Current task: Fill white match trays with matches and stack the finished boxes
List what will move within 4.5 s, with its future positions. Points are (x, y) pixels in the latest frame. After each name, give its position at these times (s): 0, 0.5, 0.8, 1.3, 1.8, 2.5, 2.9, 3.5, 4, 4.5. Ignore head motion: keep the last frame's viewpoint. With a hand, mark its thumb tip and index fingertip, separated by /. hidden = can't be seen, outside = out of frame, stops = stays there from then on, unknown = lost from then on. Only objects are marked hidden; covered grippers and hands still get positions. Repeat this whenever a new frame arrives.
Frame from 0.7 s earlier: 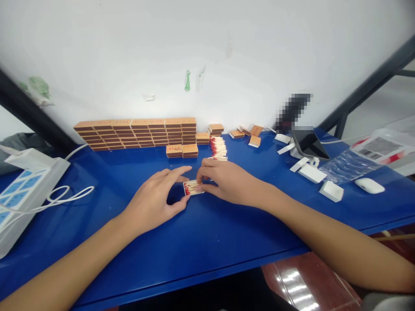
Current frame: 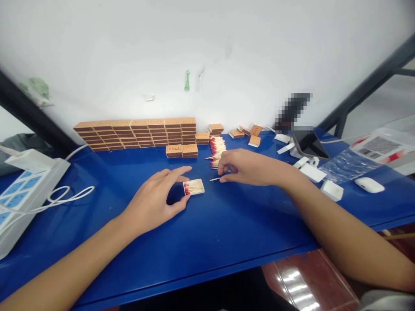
red-tipped match: (217, 179) (209, 170) (197, 176) (192, 183) hidden hidden hidden hidden hidden hidden
small bunch of red-tipped matches: hidden hidden hidden hidden hidden (216, 170) (215, 170) (214, 171) (211, 173) (194, 186)
right hand: (221, 178)/(222, 178) (216, 173)/(204, 168) (196, 179)/(194, 177) (197, 182)/(193, 183) (203, 172)/(203, 175) (227, 171)/(230, 173) (216, 175)/(215, 167) (212, 172)/(216, 174) (212, 171)/(216, 175) (196, 185)/(197, 184)

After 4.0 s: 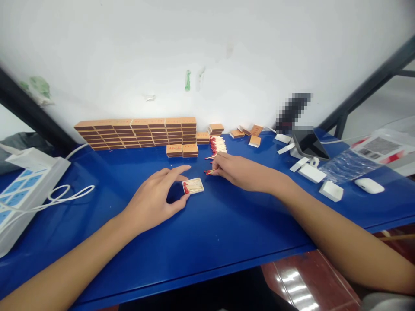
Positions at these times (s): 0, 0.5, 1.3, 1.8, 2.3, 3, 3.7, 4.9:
small bunch of red-tipped matches: (211, 173) (195, 186) (194, 187) (196, 187) hidden hidden hidden hidden
red-tipped match: hidden hidden hidden hidden (208, 180) (212, 183) (211, 176) (195, 186)
left hand: (186, 193)/(192, 167) (188, 194)/(193, 167) (187, 195)/(193, 169) (189, 196)/(194, 192) (190, 197)/(195, 195) (191, 196)/(193, 195) (193, 196)/(194, 188) (192, 197)/(193, 183)
right hand: (213, 171)/(217, 175) (197, 185)/(197, 184) (200, 181)/(197, 184) (200, 186)/(201, 188) (213, 180)/(209, 181) (220, 183)/(220, 185) (218, 174)/(220, 179) (199, 187)/(200, 188)

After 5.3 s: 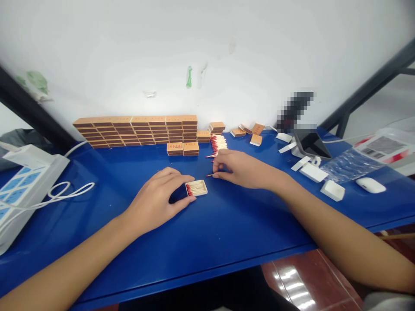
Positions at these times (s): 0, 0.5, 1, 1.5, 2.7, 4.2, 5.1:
red-tipped match: (211, 175) (195, 184) (195, 185) hidden hidden hidden hidden
small bunch of red-tipped matches: hidden hidden hidden hidden (215, 164) (199, 184) hidden
left hand: (193, 196)/(196, 181) (192, 195)/(194, 175) (193, 196)/(196, 176) (193, 195)/(196, 174) (193, 197)/(194, 186) (192, 195)/(196, 192) (194, 198)/(194, 184)
right hand: (214, 174)/(215, 173) (200, 187)/(200, 188) (202, 187)/(201, 189) (199, 189)/(200, 191) (218, 162)/(221, 165) (208, 177)/(210, 180) (221, 162)/(221, 165)

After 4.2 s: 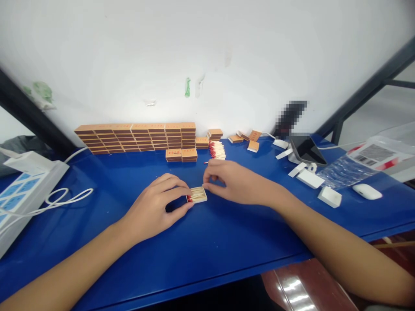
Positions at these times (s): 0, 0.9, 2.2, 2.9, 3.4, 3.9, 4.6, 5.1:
small bunch of red-tipped matches: hidden (211, 168) (195, 192) (195, 194) (195, 193) (195, 194) hidden hidden
left hand: (190, 202)/(195, 198) (192, 205)/(192, 190) (191, 202)/(192, 192) (191, 204)/(193, 198) (192, 204)/(194, 199) (191, 204)/(193, 193) (192, 203)/(193, 199) (191, 202)/(194, 189)
right hand: (206, 183)/(208, 186) (219, 168)/(220, 171) (203, 193)/(201, 192) (202, 196)/(203, 196) (199, 195)/(200, 195) (198, 193)/(199, 192) (221, 211)/(222, 201) (217, 201)/(220, 202)

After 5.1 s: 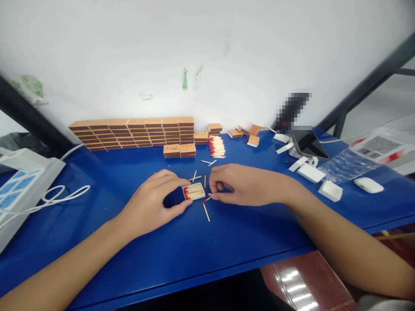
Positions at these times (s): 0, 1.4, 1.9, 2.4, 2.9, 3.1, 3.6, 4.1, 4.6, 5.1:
red-tipped match: (208, 199) (207, 199) (201, 192) (194, 189) hidden hidden hidden hidden hidden hidden
red-tipped match: (207, 212) (207, 212) (207, 212) (207, 212) (207, 212) (204, 209) (193, 186) (195, 187) hidden hidden
left hand: (189, 198)/(192, 185) (187, 197)/(187, 195) (187, 196)/(188, 183) (189, 197)/(189, 183) (188, 198)/(188, 192) (189, 198)/(185, 199) (189, 198)/(189, 194) stops
right hand: (215, 197)/(218, 198) (210, 199)/(211, 193) (207, 192)/(209, 194) (199, 190)/(199, 191) (200, 215)/(219, 208) (207, 213)/(214, 215) (197, 191)/(200, 193) (199, 187)/(199, 188) (204, 195)/(205, 196) (197, 194)/(200, 196)

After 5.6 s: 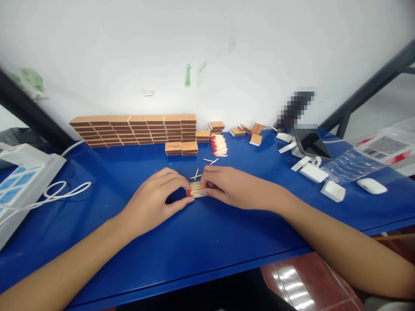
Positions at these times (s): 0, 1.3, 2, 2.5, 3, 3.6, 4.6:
red-tipped match: hidden (209, 182) (209, 181) (209, 181) (212, 181) (218, 183) (197, 183)
left hand: (192, 196)/(192, 192) (191, 196)/(193, 186) (192, 196)/(193, 190) (191, 194)/(194, 194) (190, 194)/(196, 194) (191, 197)/(197, 182) (190, 196)/(195, 182)
right hand: (203, 190)/(207, 194) (212, 179)/(215, 182) (202, 182)/(202, 184) (207, 177)/(218, 182) (219, 178)/(205, 180) (221, 180)/(223, 185) (202, 179)/(202, 183)

